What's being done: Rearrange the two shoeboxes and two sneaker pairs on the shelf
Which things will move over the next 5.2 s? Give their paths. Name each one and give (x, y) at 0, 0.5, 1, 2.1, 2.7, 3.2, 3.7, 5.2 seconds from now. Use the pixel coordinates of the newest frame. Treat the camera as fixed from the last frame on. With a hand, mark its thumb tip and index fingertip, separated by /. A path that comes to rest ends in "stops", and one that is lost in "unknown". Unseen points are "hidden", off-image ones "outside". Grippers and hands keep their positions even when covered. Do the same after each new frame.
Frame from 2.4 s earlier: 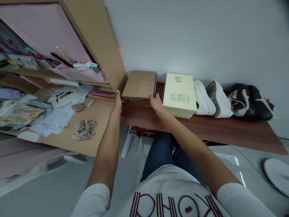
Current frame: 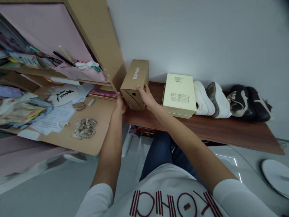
brown shoebox: (135, 84) (140, 84) (138, 80) (140, 88) stops
pale yellow shoebox: (179, 95) (179, 95) (179, 95) (179, 95) (179, 95) (179, 94) (178, 90) (178, 89)
right hand: (137, 85)/(143, 83) (150, 84)/(151, 79) (151, 87)/(149, 87) (150, 90)/(155, 90) (186, 89)/(193, 86) (185, 100)/(190, 95) (189, 98)/(193, 93) (193, 92)/(192, 86)

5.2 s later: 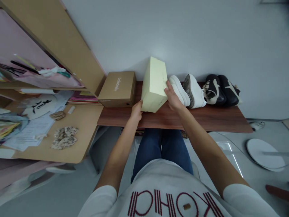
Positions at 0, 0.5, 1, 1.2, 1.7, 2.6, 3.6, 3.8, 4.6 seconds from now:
pale yellow shoebox: (154, 85) (151, 85) (150, 89) stops
white sneaker: (180, 91) (180, 91) (180, 91) (180, 91) (180, 91) (177, 92) (178, 87) (177, 87) (173, 90)
white sneaker: (195, 92) (195, 92) (195, 92) (195, 92) (195, 92) (194, 92) (192, 89) (191, 89) (186, 91)
left hand: (142, 100)/(143, 101) (138, 93)/(131, 88) (138, 96)/(133, 90) (139, 96)/(134, 91) (140, 97)/(133, 90) (180, 106)/(175, 100) (182, 101)/(183, 99) (181, 101)/(182, 99) (177, 103)/(178, 98)
right hand: (165, 87)/(166, 81) (169, 89)/(162, 91) (164, 96)/(161, 96) (164, 96)/(160, 97) (168, 94)/(167, 92) (196, 106)/(198, 101) (192, 101)/(192, 97) (190, 101)/(190, 97) (187, 102)/(186, 97)

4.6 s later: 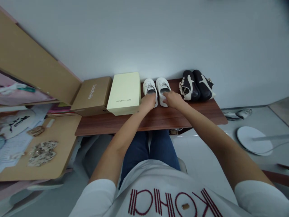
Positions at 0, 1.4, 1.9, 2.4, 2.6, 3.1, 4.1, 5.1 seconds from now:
black sneaker with cream stripe: (189, 86) (185, 83) (181, 86) (181, 86) (181, 86) (181, 87) stops
black sneaker with cream stripe: (204, 85) (209, 84) (200, 83) (196, 85) (195, 85) (195, 86) stops
left hand: (155, 104)/(155, 98) (192, 97)/(191, 95) (188, 99)/(188, 96) (189, 99)/(190, 96) (189, 99)/(190, 96) (189, 96)/(191, 92) (137, 139)/(138, 142) (128, 114)/(111, 103)
right hand: (164, 102)/(163, 97) (205, 98)/(209, 91) (200, 99)/(199, 92) (197, 100)/(195, 94) (196, 100)/(194, 94) (197, 97)/(195, 91) (158, 132)/(156, 130) (142, 105)/(137, 107)

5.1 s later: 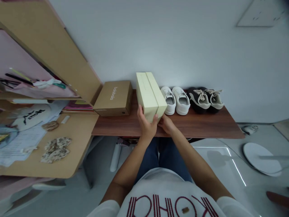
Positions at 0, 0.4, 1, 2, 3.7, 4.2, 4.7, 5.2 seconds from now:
white sneaker: (168, 100) (168, 100) (168, 100) (171, 100) (174, 102) stops
white sneaker: (182, 101) (182, 101) (182, 101) (189, 99) (188, 102) stops
black sneaker with cream stripe: (199, 99) (199, 99) (199, 99) (199, 99) (207, 99) (205, 100) stops
left hand: (155, 119)/(139, 107) (143, 112)/(142, 107) (138, 109)/(134, 108) (181, 105)/(178, 107) (212, 115)/(203, 108) (105, 120)/(100, 120) (82, 102)/(92, 99) (106, 104)/(108, 97)
right hand: (162, 111)/(156, 112) (164, 106)/(161, 103) (170, 109)/(174, 105) (194, 104)/(193, 103) (229, 111)/(228, 110) (171, 115)/(173, 106) (118, 106)/(126, 101) (123, 100)/(123, 100)

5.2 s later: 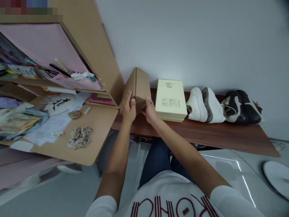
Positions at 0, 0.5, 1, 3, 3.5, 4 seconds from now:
brown shoebox: (136, 91) (137, 98) (140, 98) (140, 98) (141, 98) (136, 89)
left hand: (133, 100)/(133, 93) (126, 102)/(121, 102) (130, 103)/(124, 103) unknown
right hand: (147, 97)/(145, 98) (158, 115)/(163, 103) (164, 115)/(170, 104) (147, 101)/(157, 97) (149, 104)/(158, 100) (149, 99)/(154, 95)

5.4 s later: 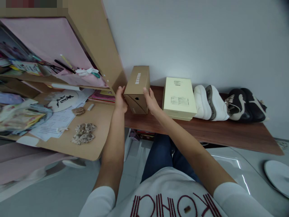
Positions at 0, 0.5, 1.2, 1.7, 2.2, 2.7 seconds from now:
brown shoebox: (137, 89) (145, 89) (139, 81) (139, 91) (140, 94) (143, 94)
left hand: (121, 86)/(128, 86) (131, 100)/(134, 103) (119, 91)/(117, 89) (124, 97)/(121, 94) (127, 99)/(124, 96) (142, 94)/(135, 87)

